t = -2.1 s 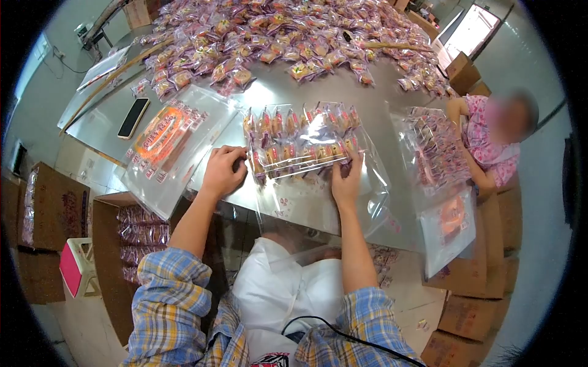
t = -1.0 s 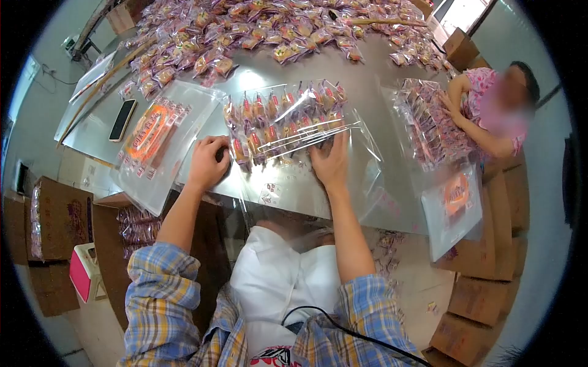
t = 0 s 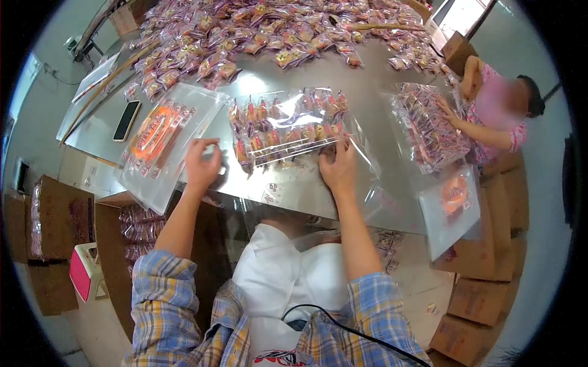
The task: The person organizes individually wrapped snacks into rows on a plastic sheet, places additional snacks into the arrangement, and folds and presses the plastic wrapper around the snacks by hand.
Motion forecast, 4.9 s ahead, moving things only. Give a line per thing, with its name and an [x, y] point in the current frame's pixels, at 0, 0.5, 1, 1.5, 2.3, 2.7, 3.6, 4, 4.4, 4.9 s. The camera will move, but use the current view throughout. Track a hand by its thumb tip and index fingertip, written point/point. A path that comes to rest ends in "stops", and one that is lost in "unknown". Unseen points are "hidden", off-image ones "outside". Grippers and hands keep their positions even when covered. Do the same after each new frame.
clear plastic bag with rows of snacks: [291, 139] [286, 149] [285, 141] [284, 142] [283, 142] [284, 142] [269, 139] stops
handful of purple-wrapped snacks: [296, 55] [296, 55] [296, 55] [296, 55] [296, 55] [296, 55] [296, 55] [296, 55] [290, 58] [345, 76]
left hand: [215, 144]/[214, 137] [300, 218]/[298, 193] [285, 153]/[283, 134] [289, 150]/[291, 134] [292, 153]/[293, 135] [315, 161]/[319, 142] [303, 150]/[307, 139] [307, 154]/[311, 139] [307, 154]/[312, 141] [312, 155]/[313, 142]
right hand: [327, 153]/[333, 132] [310, 158]/[321, 139] [316, 158]/[321, 138] [317, 155]/[329, 139] [314, 157]/[323, 141] [322, 157]/[327, 141] [328, 225]/[325, 229] [292, 51]/[305, 37] [278, 64]/[298, 52] [331, 84]/[355, 65]

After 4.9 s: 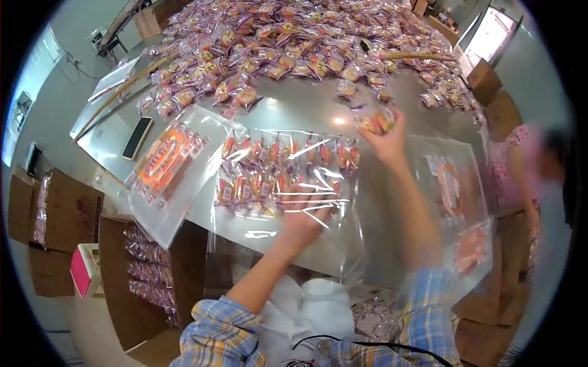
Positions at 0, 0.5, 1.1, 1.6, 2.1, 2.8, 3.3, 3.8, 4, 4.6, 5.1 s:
clear plastic bag with rows of snacks: [285, 186] [284, 190] [282, 191] [282, 193] [282, 194] [283, 196] [284, 195] [285, 195] [285, 197] [287, 194] [291, 205]
handful of purple-wrapped snacks: [376, 120] [399, 273] [347, 241] [333, 256] [339, 237] [338, 229] [342, 223] [345, 215] [349, 212] [349, 206] [358, 215]
left hand: [330, 212]/[333, 199] [333, 209]/[331, 201] [330, 211]/[332, 194] [333, 210]/[329, 201] [330, 213]/[332, 198] [328, 213]/[333, 195] [331, 216]/[331, 199] [330, 211]/[332, 196] [332, 213]/[337, 199] [333, 225]/[343, 195] [345, 223]/[356, 199]
right hand: [360, 129]/[389, 108] [368, 281]/[427, 255] [330, 239]/[369, 233] [332, 272]/[342, 262] [339, 249]/[348, 231] [330, 246]/[342, 229] [334, 237]/[354, 218] [338, 233]/[359, 212] [341, 233]/[361, 212] [342, 228]/[360, 199] [366, 232]/[381, 220]

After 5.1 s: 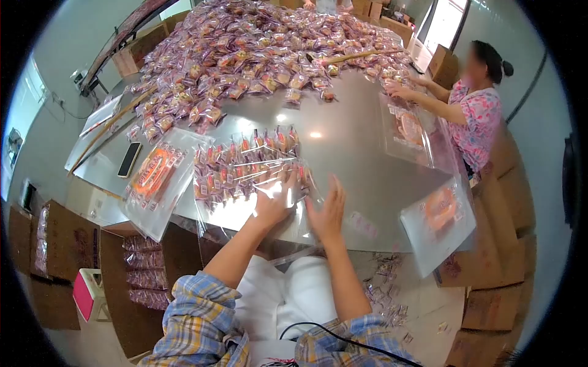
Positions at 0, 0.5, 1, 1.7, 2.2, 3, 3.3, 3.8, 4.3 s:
clear plastic bag with rows of snacks: [248, 180] [249, 179] [249, 179] [248, 180] [248, 178] [240, 180] [252, 174] [258, 180] [263, 173]
handful of purple-wrapped snacks: [302, 180] [301, 178] [301, 182] [300, 180] [299, 173] [295, 172] [310, 168] [316, 170] [316, 170]
left hand: [295, 190]/[297, 166] [298, 181]/[292, 160] [294, 185]/[291, 161] [300, 185]/[298, 169] [297, 181]/[297, 164] [294, 179]/[289, 164] [308, 179]/[299, 156] [241, 193]/[234, 173] [252, 186]/[240, 165]
right hand: [314, 194]/[322, 179] [314, 193]/[312, 187] [301, 192]/[307, 174] [314, 195]/[312, 181] [316, 198]/[313, 188] [312, 213]/[310, 204] [326, 211]/[327, 205] [272, 269]/[268, 250] [260, 208]/[270, 180]

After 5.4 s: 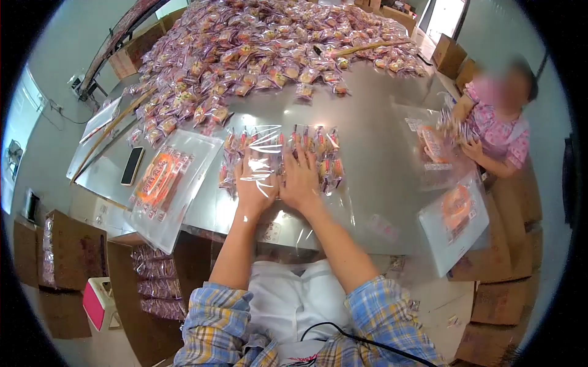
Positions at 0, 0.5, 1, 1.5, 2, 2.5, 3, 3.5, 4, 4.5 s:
left hand: [271, 175]/[266, 152] [271, 175]/[265, 151] [270, 174]/[265, 149] [271, 174]/[267, 149] [282, 158]/[284, 141] [283, 156]/[282, 142] [279, 153]/[281, 137] [282, 156]/[276, 134] [279, 157]/[271, 132] [271, 146]/[268, 142]
right hand: [278, 175]/[287, 148] [277, 176]/[287, 149] [278, 178]/[286, 149] [278, 178]/[288, 148] [289, 181]/[291, 155] [296, 170]/[298, 148] [292, 173]/[287, 151] [295, 164]/[290, 138] [282, 156]/[288, 132] [285, 148]/[295, 130]

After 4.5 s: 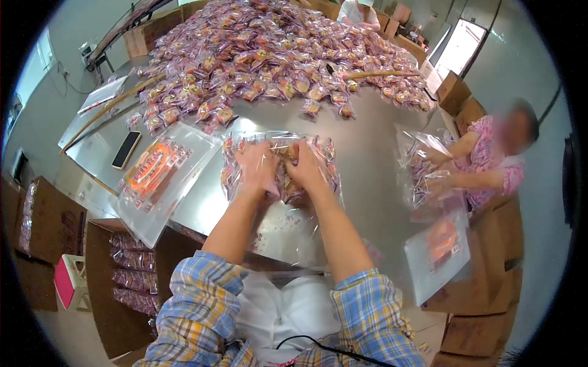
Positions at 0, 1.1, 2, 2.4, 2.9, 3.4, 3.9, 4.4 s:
left hand: [272, 157]/[270, 153] [278, 160]/[281, 143] [282, 163]/[286, 141] [272, 165]/[267, 155] [278, 165]/[269, 138] [269, 192]/[256, 173] [272, 187]/[258, 175] [275, 190]/[263, 170]
right hand: [286, 161]/[298, 145] [289, 155]/[289, 137] [291, 160]/[299, 140] [287, 165]/[295, 140] [282, 164]/[279, 144] [255, 164]/[255, 141] [256, 150]/[254, 134] [246, 161]/[247, 136]

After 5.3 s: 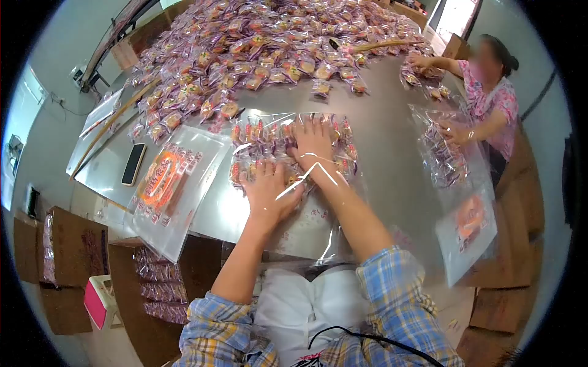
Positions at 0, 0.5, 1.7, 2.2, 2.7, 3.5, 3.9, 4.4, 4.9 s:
left hand: [298, 185]/[279, 164] [302, 181]/[280, 163] [281, 186]/[266, 171] [274, 181]/[265, 168] [291, 182]/[289, 164] [289, 180]/[286, 164] [288, 185]/[283, 169] [287, 182]/[283, 170] [290, 181]/[285, 172]
right hand: [293, 149]/[299, 119] [299, 153]/[306, 125] [294, 188]/[299, 167] [297, 190]/[300, 167] [308, 186]/[311, 162] [314, 191]/[307, 177] [304, 185]/[314, 166] [311, 184]/[314, 173] [306, 185]/[305, 170]

